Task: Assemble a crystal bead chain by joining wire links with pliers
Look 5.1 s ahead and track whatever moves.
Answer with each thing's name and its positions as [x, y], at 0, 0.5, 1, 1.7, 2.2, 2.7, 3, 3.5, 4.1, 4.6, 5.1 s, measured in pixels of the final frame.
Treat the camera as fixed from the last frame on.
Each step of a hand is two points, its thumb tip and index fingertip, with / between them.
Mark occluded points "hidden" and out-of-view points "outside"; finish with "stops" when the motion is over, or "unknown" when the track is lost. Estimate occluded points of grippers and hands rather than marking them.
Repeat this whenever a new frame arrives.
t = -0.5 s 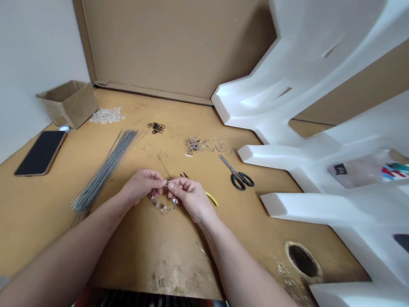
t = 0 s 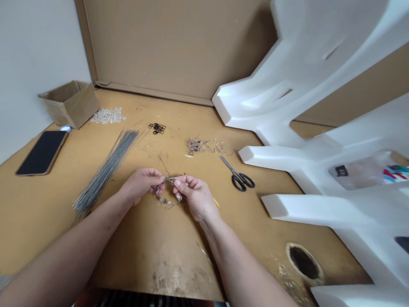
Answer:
crystal bead chain with wire links: [166, 196] [166, 197] [163, 197] [166, 198] [164, 196] [163, 197] [165, 200] [164, 197] [163, 198] [162, 187] [162, 190]
left hand: [170, 178]/[163, 181] [169, 178]/[164, 182] [169, 178]/[164, 181] [170, 180]/[163, 181] [170, 178]/[163, 184] [165, 177]/[161, 183] [167, 181]/[164, 188] [166, 178]/[163, 184] [170, 181]/[166, 187] [162, 168]/[158, 175] [165, 170]/[158, 175]
right hand: [172, 179]/[175, 183] [173, 177]/[172, 183] [169, 183]/[171, 189] [173, 186]/[174, 190] [175, 182]/[175, 186] [173, 186]/[173, 189] [168, 183]/[171, 189] [170, 184]/[171, 190] [174, 191]/[174, 193] [168, 183]/[169, 181] [169, 180]/[171, 190]

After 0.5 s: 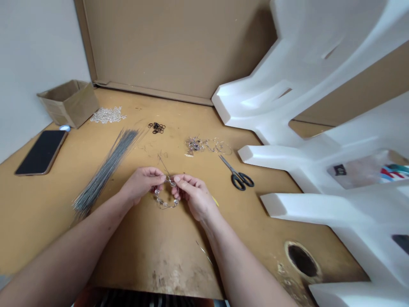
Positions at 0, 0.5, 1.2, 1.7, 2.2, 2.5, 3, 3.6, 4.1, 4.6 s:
crystal bead chain with wire links: [166, 196] [163, 197] [166, 198] [164, 195] [163, 196] [165, 199] [164, 197] [163, 198] [162, 187] [162, 189]
left hand: [169, 178]/[164, 182] [169, 177]/[163, 181] [169, 179]/[163, 180] [170, 178]/[163, 184] [165, 177]/[161, 183] [167, 181]/[164, 187] [166, 178]/[163, 184] [170, 180]/[166, 186] [162, 168]/[158, 174] [164, 170]/[158, 174]
right hand: [172, 177]/[172, 182] [169, 183]/[171, 188] [173, 185]/[174, 189] [175, 182]/[175, 186] [173, 185]/[173, 188] [168, 183]/[171, 188] [170, 183]/[171, 189] [174, 191]/[174, 192] [168, 183]/[169, 181] [169, 180]/[170, 190]

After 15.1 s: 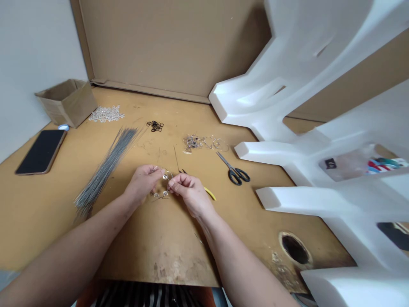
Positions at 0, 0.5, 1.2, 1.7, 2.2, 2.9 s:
crystal bead chain with wire links: [162, 187] [160, 183] [160, 181] [160, 181] [162, 175] [165, 171]
left hand: [166, 169]/[160, 176] [165, 168]/[159, 175] [162, 164]/[156, 171] [164, 166]/[158, 172] [161, 159]/[160, 164] [161, 163]/[157, 167]
right hand: [168, 182]/[171, 185] [161, 192]/[166, 194] [164, 182]/[168, 187] [161, 186]/[166, 190] [168, 181]/[172, 182] [170, 178]/[172, 182]

